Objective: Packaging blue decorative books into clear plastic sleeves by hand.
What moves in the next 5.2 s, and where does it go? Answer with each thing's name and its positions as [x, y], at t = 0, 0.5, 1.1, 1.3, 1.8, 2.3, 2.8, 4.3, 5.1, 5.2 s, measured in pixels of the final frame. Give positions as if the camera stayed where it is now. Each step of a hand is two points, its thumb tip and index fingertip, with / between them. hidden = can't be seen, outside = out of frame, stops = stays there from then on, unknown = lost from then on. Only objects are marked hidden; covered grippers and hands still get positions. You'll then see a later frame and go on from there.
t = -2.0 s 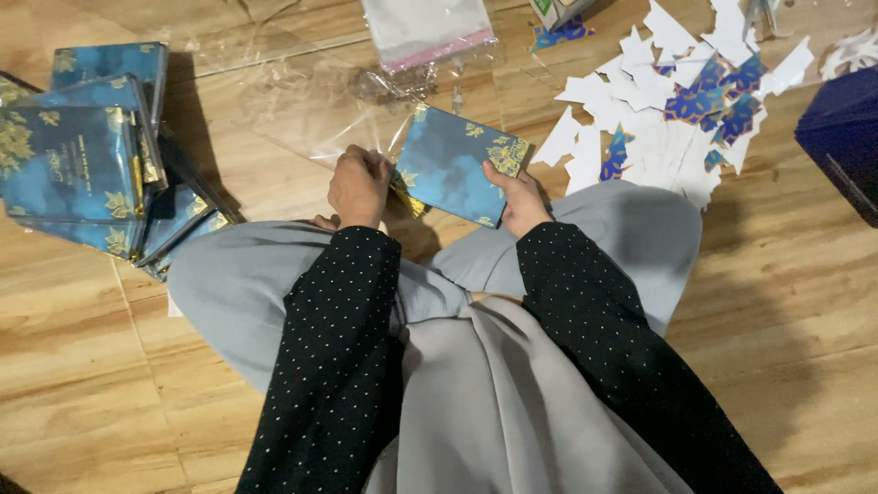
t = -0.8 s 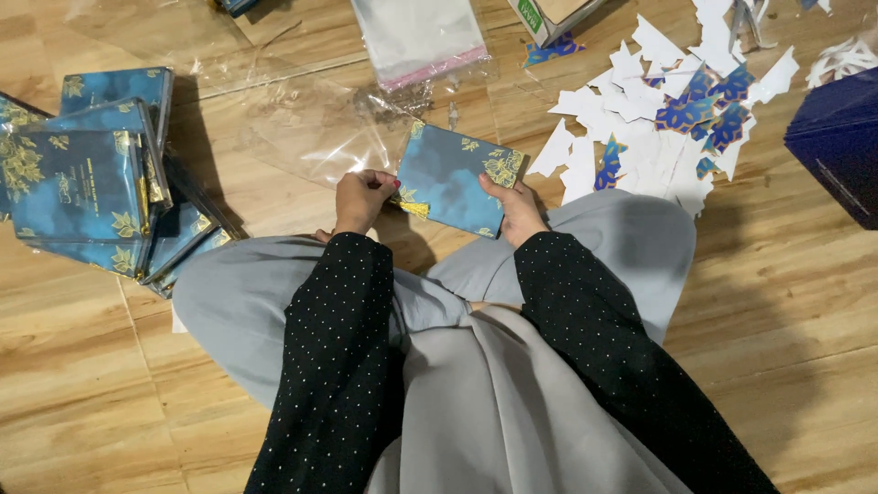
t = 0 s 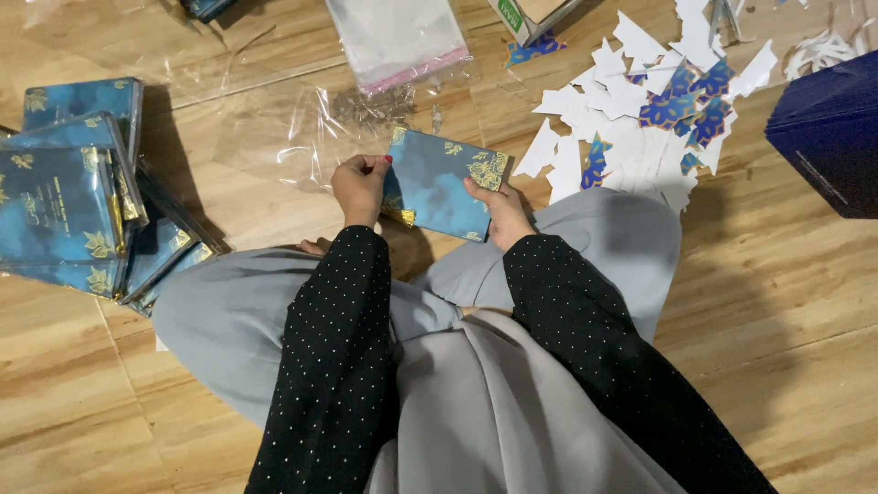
clear plastic sleeve: [305, 140] [298, 148] [294, 126] [294, 127] [292, 118] [293, 113] [296, 115] [306, 110] stops
left hand: [385, 160]/[384, 163] [376, 165]/[374, 157] [364, 182]/[367, 175] [371, 186]/[373, 176] [366, 186]/[369, 174] [331, 182]/[332, 189] [373, 193]/[365, 190] [373, 201]/[371, 192] [380, 175]/[377, 176] [376, 174]/[374, 176]
right hand: [456, 176]/[469, 179] [455, 176]/[468, 179] [460, 173]/[467, 177] [462, 172]/[470, 174] [460, 178]/[470, 180] [462, 178]/[471, 179] [459, 175]/[469, 176] [470, 159]/[503, 163] [472, 167]/[481, 164] [472, 167]/[481, 163]

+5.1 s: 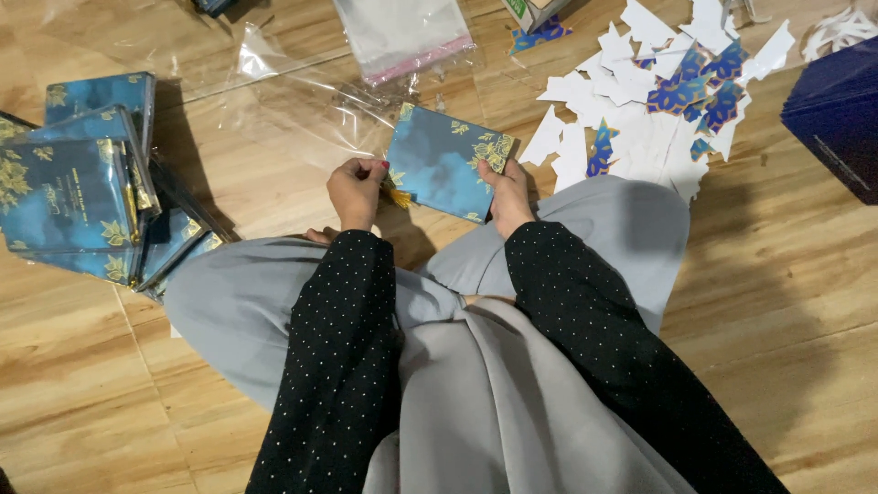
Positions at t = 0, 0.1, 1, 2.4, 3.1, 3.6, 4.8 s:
blue book with gold leaves and tassel: [450, 162] [448, 162] [452, 154] [454, 162] [456, 181] [473, 169] [456, 185]
clear plastic sleeve: [313, 104] [311, 103] [304, 98] [304, 101] [303, 110] [312, 119] [305, 131]
left hand: [385, 166]/[382, 167] [381, 166]/[379, 168] [364, 178]/[347, 138] [391, 142]/[381, 136] [380, 153]/[374, 150] [381, 168]/[373, 166] [385, 179]/[369, 171]
right hand: [476, 158]/[485, 154] [475, 157]/[485, 154] [494, 153]/[500, 148] [488, 154]/[503, 156] [508, 167]/[508, 172] [527, 165]/[527, 172] [496, 165]/[495, 171]

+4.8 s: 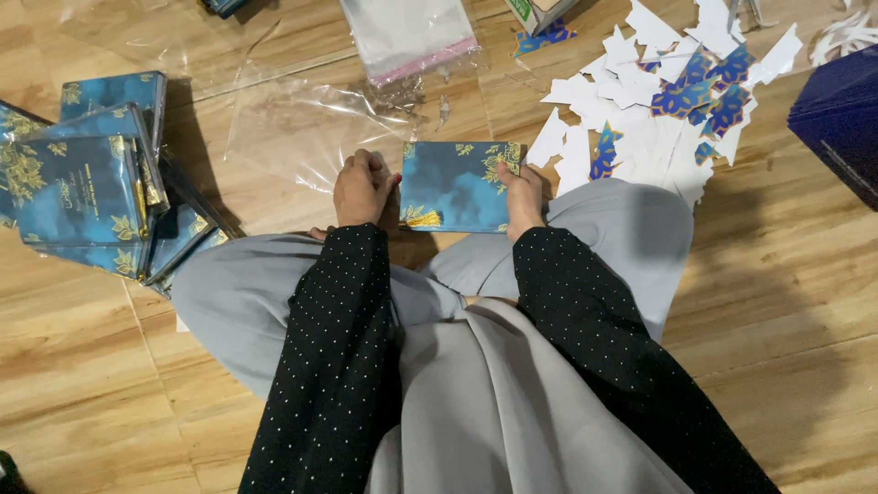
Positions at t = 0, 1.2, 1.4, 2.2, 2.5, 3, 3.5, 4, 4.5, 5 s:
blue book with gold leaves and tassel: [461, 185] [452, 198] [451, 200] [452, 200] [453, 199] [452, 197] [455, 197] [447, 202] stops
clear plastic sleeve: [313, 130] [306, 163] [308, 153] [313, 153] [317, 140] [323, 139] [325, 138] [322, 147] [322, 146] [321, 140]
left hand: [391, 179]/[375, 170] [370, 193]/[370, 187] [378, 194]/[373, 189] [376, 182]/[353, 170] [374, 177]/[369, 169] [376, 175]/[378, 171] [379, 178]/[377, 173] [373, 176]/[373, 162] [379, 176]/[374, 169] [377, 166]/[372, 166]

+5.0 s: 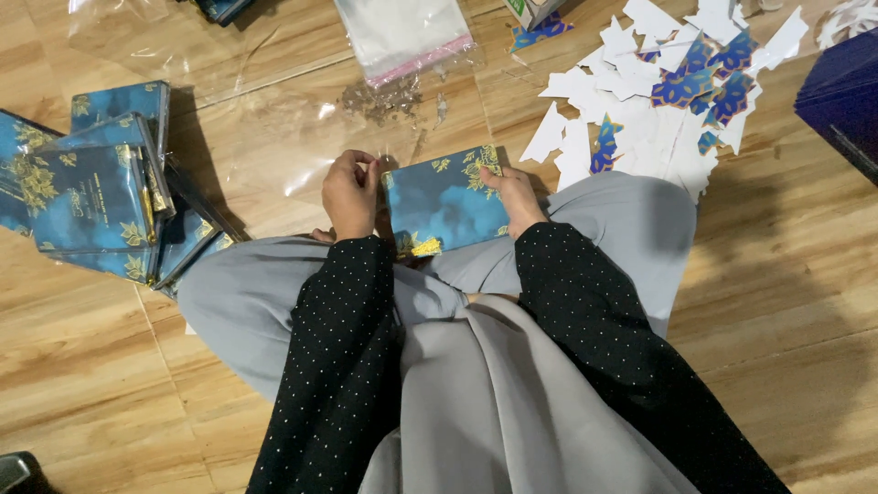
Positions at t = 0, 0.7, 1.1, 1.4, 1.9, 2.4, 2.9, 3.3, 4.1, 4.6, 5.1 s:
blue book with gold leaves and tassel: [444, 202] [451, 181] [450, 179] [446, 178] [440, 178] [440, 176] [437, 173] [441, 169] [441, 159] stops
clear plastic sleeve: [318, 143] [319, 150] [318, 150] [315, 141] [312, 125] [312, 124] [308, 122] [313, 116] [312, 96] stops
left hand: [375, 167]/[369, 167] [388, 178]/[385, 174] [380, 190]/[379, 172] [371, 195]/[371, 174] [362, 196]/[363, 173] [368, 193]/[363, 174] [344, 175]/[338, 181] [356, 170]/[354, 176] [353, 172]/[356, 169] stops
right hand: [491, 171]/[494, 176] [491, 156]/[492, 168] [485, 157]/[486, 165] [481, 161]/[491, 168] [477, 167]/[482, 165] [474, 166]/[478, 167] [472, 165]/[480, 165] [474, 161]/[488, 162] stops

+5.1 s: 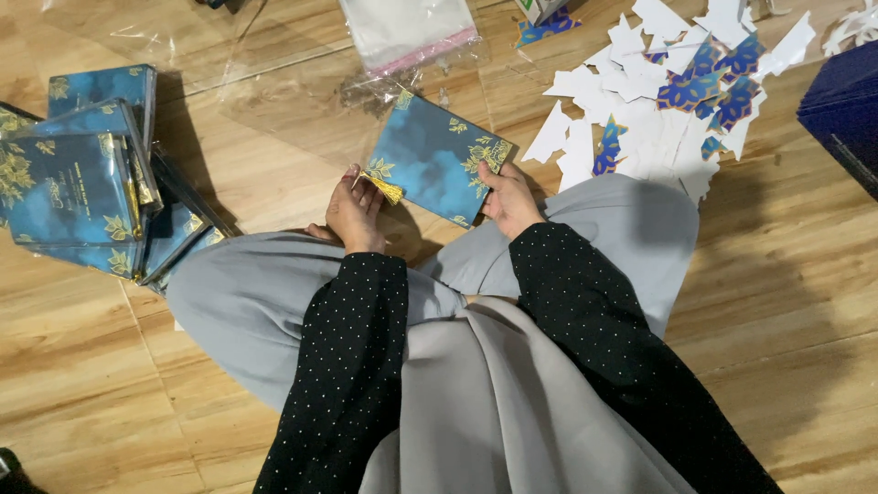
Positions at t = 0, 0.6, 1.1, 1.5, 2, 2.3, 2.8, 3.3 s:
blue book with gold leaves and tassel: [439, 158] [435, 157] [428, 159] [418, 188] [465, 265] [462, 262] [422, 225] [417, 203]
clear plastic sleeve: [305, 93] [306, 87] [320, 94] [338, 111] [431, 166] [427, 156] [386, 150] [402, 180]
left hand: [349, 175]/[355, 165] [359, 173]/[365, 167] [350, 164]/[371, 168] [358, 156]/[364, 166] [418, 217]/[419, 231] [411, 214]/[416, 223] [363, 188]/[369, 194] [391, 198]/[399, 208]
right hand: [478, 161]/[483, 166] [473, 158]/[478, 164] [460, 176]/[470, 175] [486, 149]/[488, 163] [476, 206]/[482, 211] [482, 205]/[485, 210] [456, 248]/[463, 247] [459, 224]/[463, 227]

